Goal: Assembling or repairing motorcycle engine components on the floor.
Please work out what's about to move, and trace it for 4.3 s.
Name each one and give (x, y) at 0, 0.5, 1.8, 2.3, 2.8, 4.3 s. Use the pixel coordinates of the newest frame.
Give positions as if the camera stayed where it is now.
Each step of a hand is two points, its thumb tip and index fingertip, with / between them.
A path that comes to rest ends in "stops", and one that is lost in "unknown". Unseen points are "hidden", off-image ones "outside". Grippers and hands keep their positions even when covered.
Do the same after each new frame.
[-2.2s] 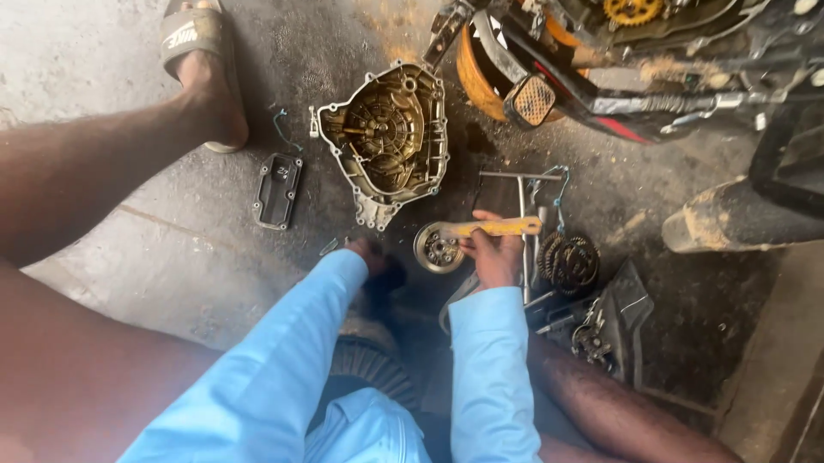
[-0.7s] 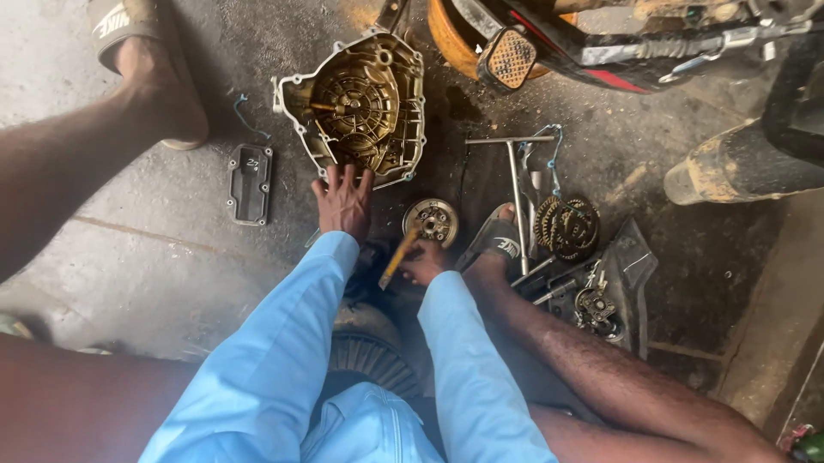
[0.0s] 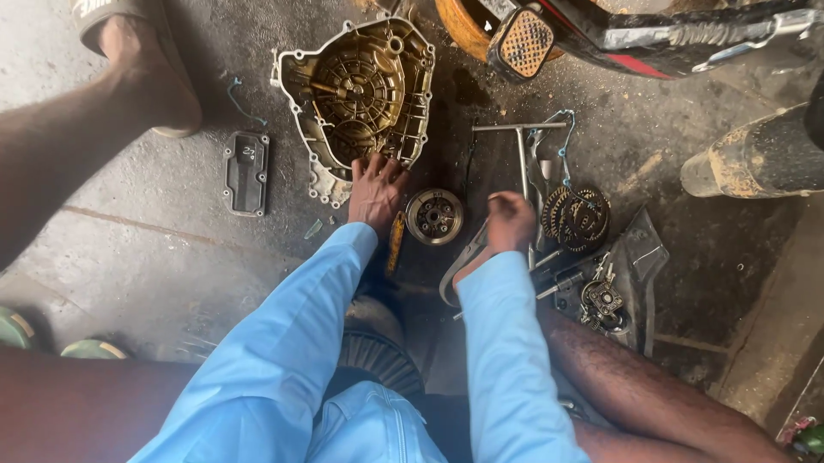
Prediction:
metal T-handle socket wrench: (523, 161) (525, 159) (484, 208) (433, 199) (435, 207) (458, 201)
left hand: (392, 185)/(406, 170) (381, 191)/(389, 169) (377, 184)/(391, 157) (381, 176)/(389, 167) stops
right hand: (492, 200)/(496, 194) (519, 190)/(534, 180) (459, 249)/(462, 237) (432, 244)/(439, 222) (438, 247)/(447, 223) (447, 244)/(454, 226)

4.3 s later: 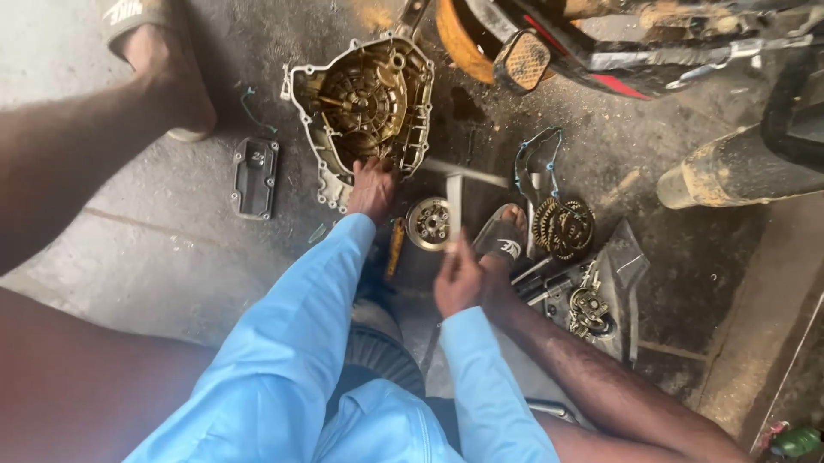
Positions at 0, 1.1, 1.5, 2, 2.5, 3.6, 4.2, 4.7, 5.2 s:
metal T-handle socket wrench: (456, 205) (424, 212) (433, 213) (430, 214) (440, 208) (453, 202) (437, 209) (463, 207) (429, 210)

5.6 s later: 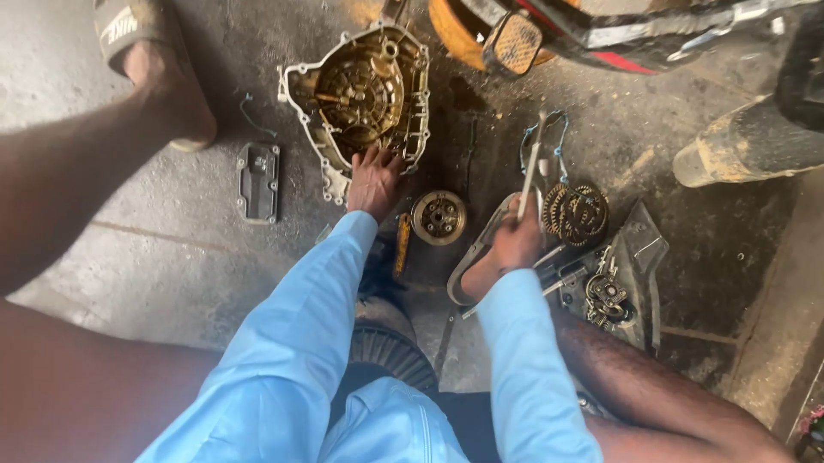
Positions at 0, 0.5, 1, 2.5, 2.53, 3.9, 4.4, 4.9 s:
yellow utility knife: (402, 244) (402, 244) (402, 244) (452, 141) (452, 142) (474, 139) (467, 139) (487, 127)
right hand: (514, 210)/(529, 189) (540, 218)/(545, 196) (470, 211)/(470, 191) (445, 149)/(459, 138) (443, 150)/(459, 137) (445, 156)/(465, 137) (442, 163)/(453, 154) (458, 138)/(462, 133)

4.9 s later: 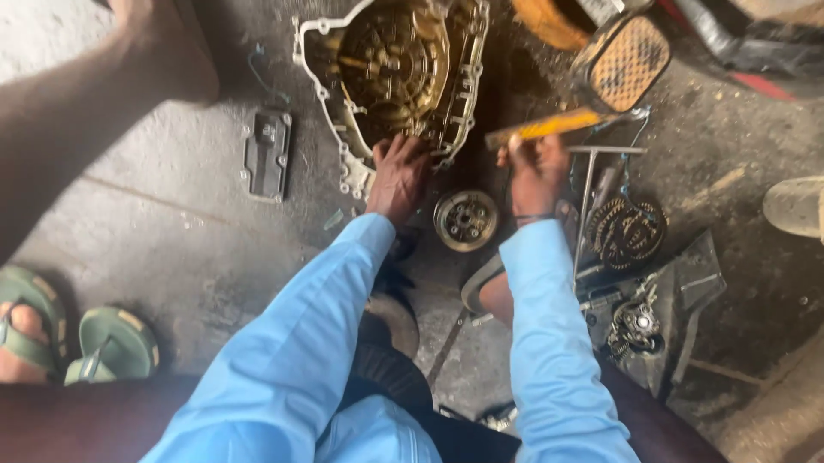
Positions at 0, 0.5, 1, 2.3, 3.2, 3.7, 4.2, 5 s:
yellow utility knife: (543, 127) (501, 131) (499, 128) (497, 126) (518, 131) (520, 128) (499, 126) (500, 135)
right hand: (503, 133)/(510, 128) (471, 150)/(473, 142) (482, 146)/(483, 138) (475, 147)/(478, 140) (472, 145)/(477, 143) (479, 139)/(483, 140) (475, 144)/(493, 135) (467, 153)/(468, 148)

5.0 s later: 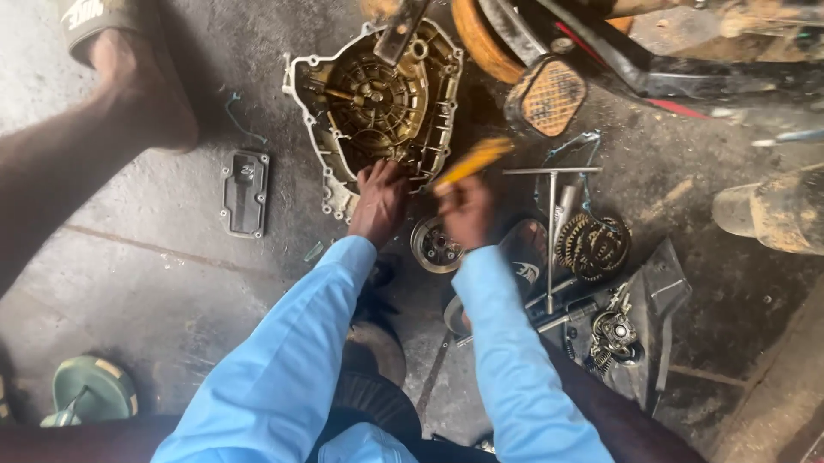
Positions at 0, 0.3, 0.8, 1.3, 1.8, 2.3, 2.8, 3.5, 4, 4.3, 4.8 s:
yellow utility knife: (470, 165) (492, 167) (476, 171) (483, 161) (485, 155) (482, 155) (488, 164) (510, 154) (486, 157) (485, 156) (492, 162)
right hand: (442, 182)/(443, 178) (456, 174)/(463, 170) (443, 175)/(451, 178) (443, 173)/(456, 173) (448, 168)/(460, 164) (447, 167)/(460, 155) (454, 168)/(462, 160) (475, 156)/(476, 157) (474, 151)/(473, 152) (477, 147)/(484, 146) (487, 156)/(489, 156)

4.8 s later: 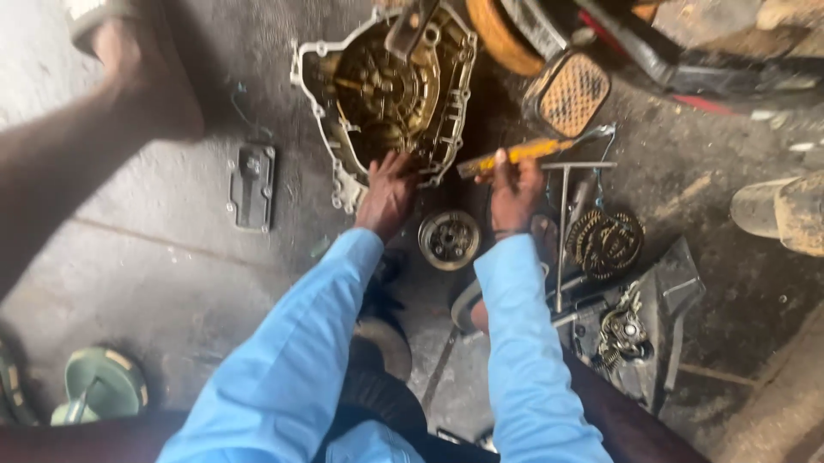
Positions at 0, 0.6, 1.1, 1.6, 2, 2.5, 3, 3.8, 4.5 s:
yellow utility knife: (510, 157) (484, 164) (522, 155) (502, 154) (486, 154) (524, 155) (516, 160) (485, 159) (501, 169)
left hand: (406, 182)/(416, 177) (414, 177)/(414, 184) (404, 179)/(404, 188) (408, 180)/(415, 174) (405, 180)/(415, 172) (401, 176)/(414, 170) (404, 178)/(401, 191) (410, 184)/(415, 172) (406, 179)/(417, 172)
right hand: (506, 150)/(507, 151) (465, 161)/(468, 163) (498, 158)/(496, 158) (480, 157)/(483, 151) (468, 156)/(478, 166) (507, 151)/(505, 154) (500, 158)/(501, 155) (470, 160)/(471, 164) (485, 165)/(483, 166)

